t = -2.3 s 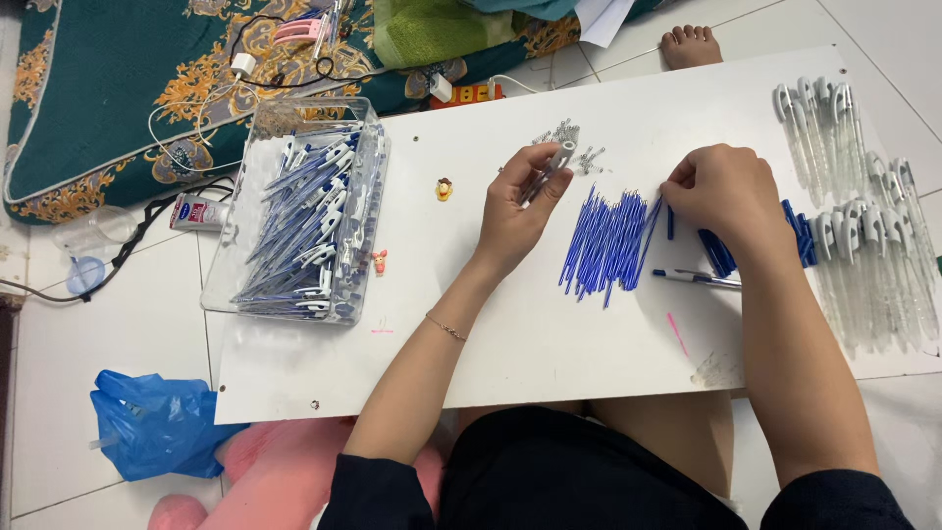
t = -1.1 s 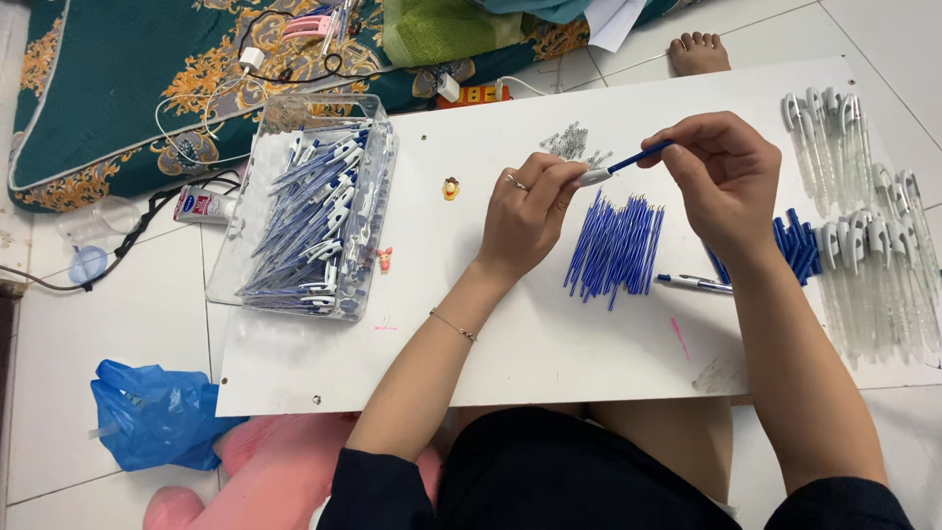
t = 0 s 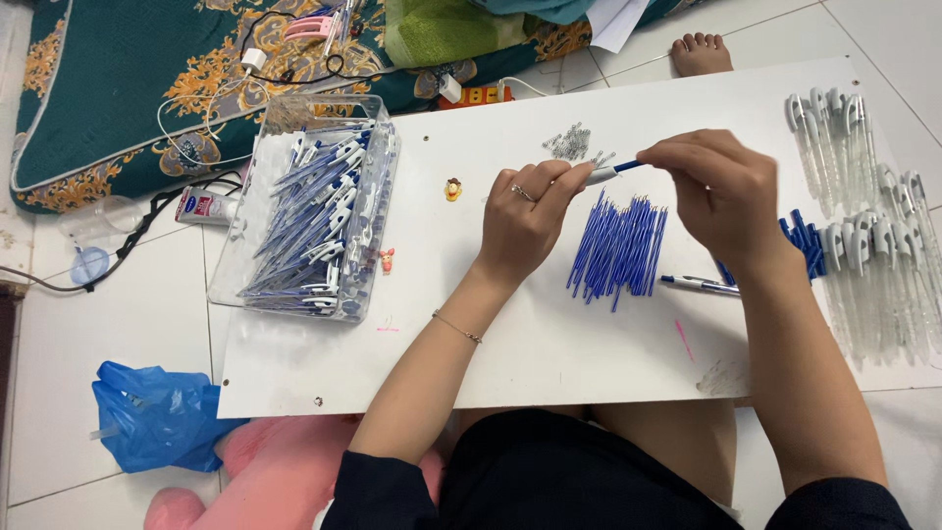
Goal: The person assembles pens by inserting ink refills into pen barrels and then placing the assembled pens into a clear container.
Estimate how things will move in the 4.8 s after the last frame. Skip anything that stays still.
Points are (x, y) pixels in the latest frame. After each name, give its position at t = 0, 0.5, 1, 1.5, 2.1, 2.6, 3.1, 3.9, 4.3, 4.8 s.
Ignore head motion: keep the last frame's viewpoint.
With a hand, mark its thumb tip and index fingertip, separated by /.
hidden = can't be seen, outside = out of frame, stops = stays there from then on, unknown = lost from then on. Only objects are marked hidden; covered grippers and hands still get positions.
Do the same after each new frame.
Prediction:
clear pen barrel with white clip: (577, 181) (585, 182) (579, 187) (581, 185) (597, 187) (597, 188) (591, 184) (320, 158) hidden hidden
left hand: (582, 181)/(592, 164) (586, 185)/(605, 165) (584, 186)/(581, 153) (584, 193)/(586, 165) (598, 192)/(606, 175) (597, 190)/(607, 177) (590, 195)/(595, 177) (338, 192)/(335, 155) (554, 206)/(560, 182) (589, 225)/(579, 223)
right hand: (669, 142)/(643, 151) (633, 163)/(631, 155) (624, 170)/(618, 164) (634, 158)/(627, 162) (637, 157)/(631, 156) (630, 157)/(622, 154) (631, 155)/(626, 152) (610, 175)/(611, 151) (617, 174)/(609, 160) (625, 183)/(620, 173)

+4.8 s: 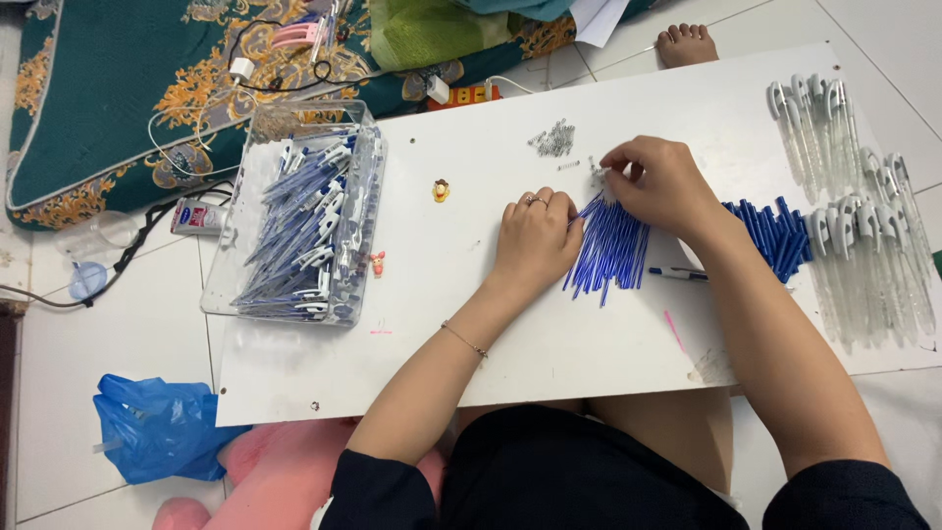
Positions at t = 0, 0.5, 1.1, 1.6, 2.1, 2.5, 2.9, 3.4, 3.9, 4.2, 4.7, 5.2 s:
thin blue ink refill: hidden (572, 199) (565, 190) (565, 192) (545, 177) (548, 177) (546, 180) (544, 180) (541, 180) (555, 181) hidden hidden
clear pen barrel with white clip: (789, 134) (789, 134) (789, 134) (789, 134) (789, 134) (789, 134) (788, 98) (749, 129) (639, 142) (603, 162) (570, 156) (583, 166)
small metal spring: hidden (605, 167) (594, 172) (590, 176) (576, 166) (577, 165) (569, 162) (574, 169) (569, 168) hidden hidden hidden
left hand: (579, 220)/(569, 218) (558, 205)/(560, 207) (547, 205)/(564, 188) (550, 202)/(566, 189) (569, 184)/(573, 173) (563, 181)/(564, 188) (556, 179)/(560, 183) (554, 185)/(556, 188) (549, 184)/(550, 183) (555, 185)/(556, 185) (560, 207)/(524, 176) (560, 182)/(558, 176)
right hand: (613, 176)/(608, 166) (619, 160)/(614, 159) (602, 168)/(593, 167) (596, 175)/(588, 173) (702, 148)/(720, 148) (771, 120)/(798, 105) (765, 134)/(781, 124) (747, 129)/(756, 132) (657, 124)/(631, 145) (613, 155)/(604, 158) (579, 177)/(576, 166) (704, 221)/(714, 210)

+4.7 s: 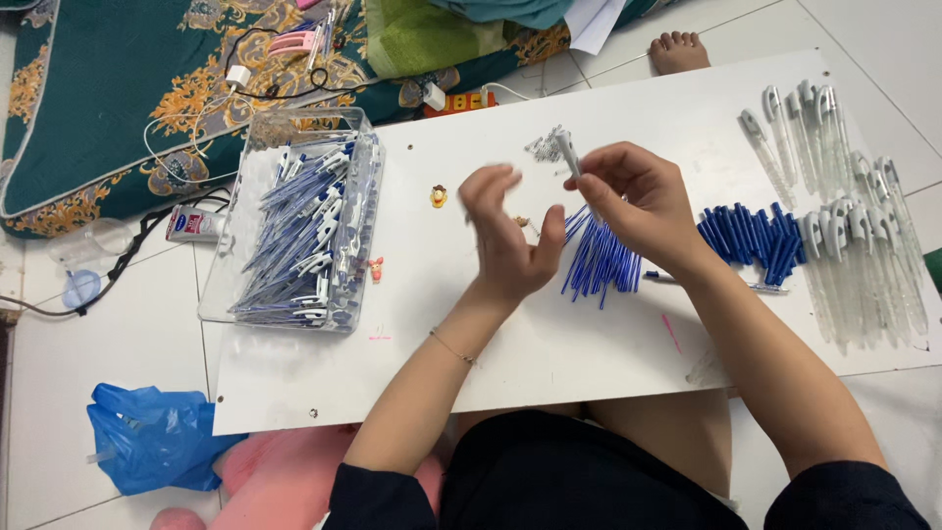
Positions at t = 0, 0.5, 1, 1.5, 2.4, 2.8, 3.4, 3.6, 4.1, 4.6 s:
clear pen barrel with white clip: (570, 159) (581, 170) (611, 196) (576, 174) (554, 178) (560, 179) (536, 183) (526, 184) (518, 183) (327, 141)
short blue pen plunger: hidden hidden hidden (626, 163) (606, 165) (598, 166) hidden hidden hidden hidden
left hand: (557, 211)/(521, 180) (557, 186)/(555, 181) (582, 205)/(580, 201) (551, 183)/(560, 182) (541, 191)/(557, 182) (553, 185)/(565, 181) (562, 183)/(560, 172) (563, 183)/(560, 172) (548, 184)/(548, 191) (358, 147)/(348, 116)
right hand: (576, 181)/(573, 170) (699, 224)/(708, 213) (694, 238)/(707, 235) (646, 153)/(640, 144) (628, 152)/(624, 162) (603, 163)/(599, 165) (594, 168)/(589, 172) (600, 159)/(594, 168) (596, 158)/(593, 162) (565, 199)/(568, 169)

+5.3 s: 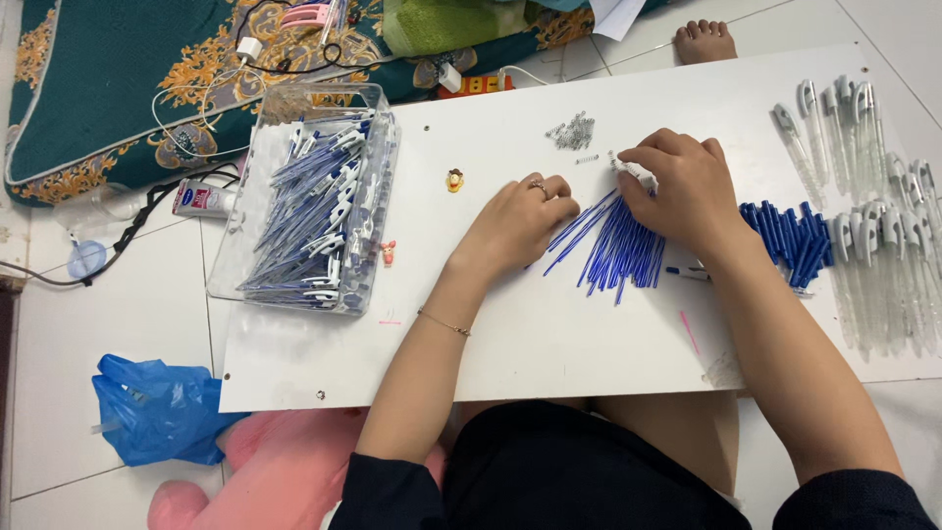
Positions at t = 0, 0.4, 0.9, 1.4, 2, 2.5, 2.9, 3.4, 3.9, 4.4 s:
thin blue ink refill: (580, 221) (580, 221) hidden hidden (647, 107) (640, 109) (618, 137) (582, 138) (566, 139) (517, 122)
clear pen barrel with white clip: (796, 152) (796, 152) (796, 152) (796, 152) (796, 152) (796, 152) (796, 152) (781, 119) (762, 145) (620, 172)
left hand: (555, 217)/(576, 208) (558, 203)/(559, 206) (550, 180)/(563, 176) (555, 181)/(559, 172) (582, 186)/(586, 176) (594, 185)/(594, 173) (588, 182)/(585, 165) (572, 175)/(573, 169) (565, 170)/(560, 150) (532, 144)/(512, 118)
right hand: (629, 175)/(621, 159) (590, 215)/(580, 209) (589, 220)/(591, 215) (583, 227)/(586, 223) (600, 171)/(598, 169) (593, 172)/(592, 172) (586, 186)/(589, 174) (753, 141)/(780, 141) (763, 141)/(771, 149) (620, 168)/(612, 158)

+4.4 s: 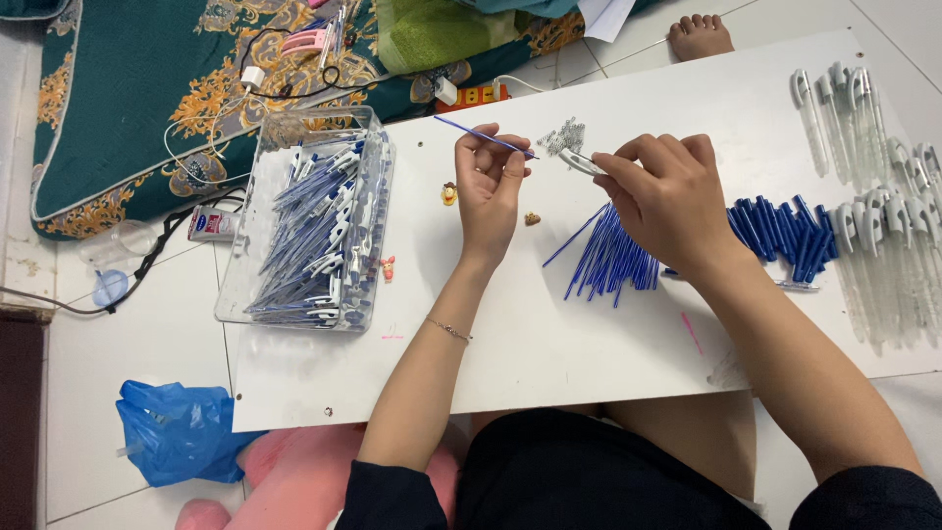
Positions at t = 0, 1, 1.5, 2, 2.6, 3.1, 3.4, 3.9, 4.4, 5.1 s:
thin blue ink refill: (484, 137) (516, 130) hidden hidden hidden hidden hidden hidden hidden hidden
clear pen barrel with white clip: (603, 175) (571, 196) (529, 177) (540, 176) (570, 195) (568, 196) (571, 197) (538, 194) (509, 189) (516, 190)
short blue pen plunger: hidden hidden hidden hidden (682, 161) (644, 160) (640, 160) (602, 198) (589, 193) (580, 193)
left hand: (517, 153)/(496, 129) (533, 163)/(554, 142) (517, 158)/(538, 157) (535, 166)/(566, 158) (593, 199)/(592, 178) (596, 197)/(589, 183) (597, 201)/(592, 185) (568, 178)/(561, 198) (549, 168)/(547, 193) (554, 170)/(555, 185)
right hand: (606, 171)/(597, 161) (572, 192)/(565, 182) (633, 200)/(636, 211) (711, 231)/(719, 241) (682, 146)/(681, 119) (662, 150)/(668, 136) (656, 152)/(658, 140) (604, 204)/(606, 197) (609, 197)/(607, 194) (585, 193)/(576, 185)

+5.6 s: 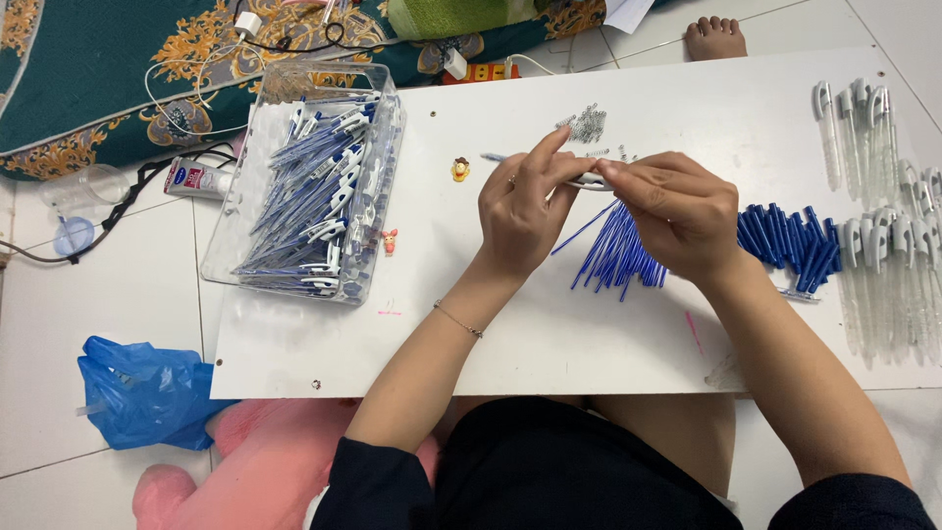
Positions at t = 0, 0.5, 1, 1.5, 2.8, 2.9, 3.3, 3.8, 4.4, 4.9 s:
clear pen barrel with white clip: (552, 172) (313, 132) hidden hidden hidden hidden hidden hidden hidden hidden
thin blue ink refill: (584, 227) (584, 227) (584, 227) hidden (584, 173) (585, 174) (579, 172) (541, 179) (544, 181) (551, 182)
small metal spring: hidden hidden hidden hidden hidden hidden hidden (642, 149) (603, 178) (592, 185)
left hand: (583, 159)/(575, 142) (346, 133)/(365, 110) (484, 141)/(499, 142) (601, 216)/(591, 205) (599, 169)/(599, 182) (598, 170)/(598, 180) (603, 169)/(597, 168) (573, 186)/(572, 181) (585, 186)/(581, 170) (582, 179)/(595, 152)
right hand: (616, 181)/(595, 170) (603, 190)/(604, 144) (641, 164)/(642, 156) (641, 161)/(642, 160) (615, 168)/(616, 169) (620, 166)/(616, 169) (612, 178)/(611, 172) (654, 144)/(649, 146) (615, 176)/(615, 176) (600, 181)/(599, 177)

